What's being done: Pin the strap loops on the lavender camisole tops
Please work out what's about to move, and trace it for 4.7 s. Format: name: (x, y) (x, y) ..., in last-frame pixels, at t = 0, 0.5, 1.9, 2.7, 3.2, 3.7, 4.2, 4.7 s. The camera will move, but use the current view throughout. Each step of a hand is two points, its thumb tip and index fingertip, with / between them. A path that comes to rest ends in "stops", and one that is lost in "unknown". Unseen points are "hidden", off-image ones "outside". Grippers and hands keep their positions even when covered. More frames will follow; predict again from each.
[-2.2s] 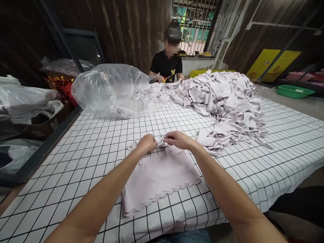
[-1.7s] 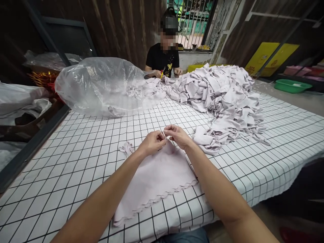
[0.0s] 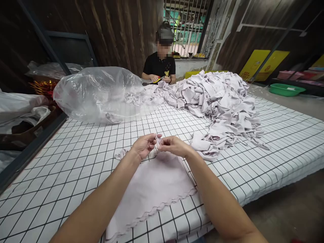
lavender camisole top with scalloped hem: (153, 188) (153, 187) (151, 188) (152, 188) (152, 188) (148, 183) (148, 183) (152, 189)
left hand: (157, 135)/(158, 135) (159, 138)/(159, 133) (170, 148)/(169, 150) (164, 145)/(166, 146) (164, 146)/(165, 142) (191, 205)/(192, 192) (190, 214)/(193, 211) (162, 155)/(159, 160)
right hand: (158, 149)/(163, 151) (169, 154)/(171, 156) (191, 139)/(189, 142) (176, 156)/(177, 161) (180, 144)/(179, 151) (174, 145)/(179, 148) (164, 144)/(170, 147) (157, 143)/(161, 146)

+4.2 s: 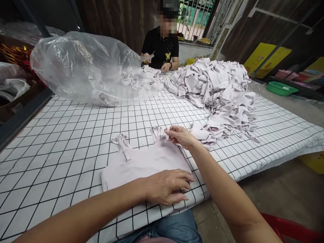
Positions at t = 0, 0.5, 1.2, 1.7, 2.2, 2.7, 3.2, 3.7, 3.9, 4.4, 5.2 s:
lavender camisole top with scalloped hem: (147, 167) (150, 173) (151, 171) (149, 172) (151, 170) (152, 173) (150, 174) (154, 171) (153, 170) (151, 173) (151, 174)
left hand: (188, 195)/(191, 192) (163, 140)/(159, 146) (159, 140)/(157, 143) (151, 104)/(152, 105) (158, 96)/(159, 97) (167, 148)/(165, 154) (168, 160)/(165, 166) (160, 136)/(158, 140) (161, 136)/(158, 140) (161, 153)/(157, 151) (159, 153)/(157, 160)
right hand: (165, 130)/(170, 133) (159, 128)/(162, 132) (155, 121)/(155, 126) (163, 125)/(163, 127) (160, 128)/(161, 130) (158, 131)/(159, 132) (159, 130)/(159, 129) (161, 131)/(166, 137) (159, 129)/(160, 132) (161, 138)/(161, 140) (159, 150)/(159, 151)

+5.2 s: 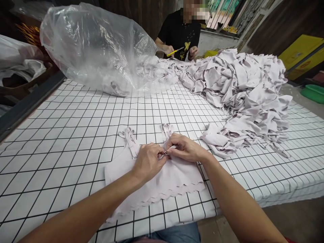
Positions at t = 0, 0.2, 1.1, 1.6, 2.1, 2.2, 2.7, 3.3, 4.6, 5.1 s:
left hand: (168, 155)/(165, 162) (167, 155)/(160, 163) (164, 156)/(161, 163) (165, 156)/(162, 163) (166, 155)/(163, 162) (165, 156)/(162, 162) (165, 157)/(165, 161) (164, 157)/(165, 162) (171, 153)/(164, 161) (169, 152)/(168, 145)
right hand: (169, 151)/(168, 153) (168, 153)/(167, 154) (168, 154)/(168, 155) (169, 154)/(168, 155) (170, 153)/(169, 155) (168, 153)/(168, 155) (170, 156)/(170, 158) (176, 154)/(174, 163) (169, 124)/(173, 123) (165, 122)/(170, 122)

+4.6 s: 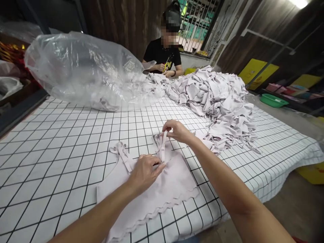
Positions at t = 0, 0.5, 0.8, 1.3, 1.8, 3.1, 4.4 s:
lavender camisole top with scalloped hem: (153, 189) (153, 184) (152, 184) (156, 193) (155, 216) outside outside
lavender camisole top with scalloped hem: (205, 140) (205, 140) (205, 140) (205, 140) (205, 140) (206, 146) (182, 149)
left hand: (165, 163)/(159, 172) (163, 162)/(162, 155) (167, 169)/(167, 154) (169, 169)/(168, 155) outside/(111, 223) (165, 203)/(165, 202) (171, 118)/(167, 124)
right hand: (160, 135)/(164, 133) (157, 134)/(161, 133) (159, 134)/(161, 132) (187, 165)/(191, 169) (191, 177)/(199, 184) (210, 142)/(209, 142) (211, 151)/(207, 150)

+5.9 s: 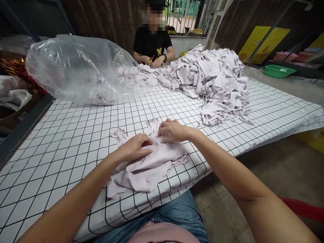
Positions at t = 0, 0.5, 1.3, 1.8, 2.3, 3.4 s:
lavender camisole top with scalloped hem: (151, 161) (162, 147) (147, 166) stops
left hand: (153, 150)/(151, 148) (139, 166)/(145, 164) (124, 160)/(115, 164) (116, 159)/(108, 163) (120, 163)/(115, 162) (117, 163)/(116, 159)
right hand: (163, 142)/(162, 138) (189, 100)/(190, 103) (179, 145)/(177, 142) (181, 139)/(183, 139) (175, 173)/(177, 162) (178, 164)/(178, 156)

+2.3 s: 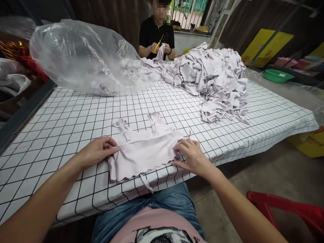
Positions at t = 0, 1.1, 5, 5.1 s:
lavender camisole top with scalloped hem: (147, 155) (147, 155) (126, 110) (130, 120)
right hand: (173, 162)/(176, 153) (177, 155)/(177, 147) (162, 98)/(166, 99) (163, 105)/(167, 107)

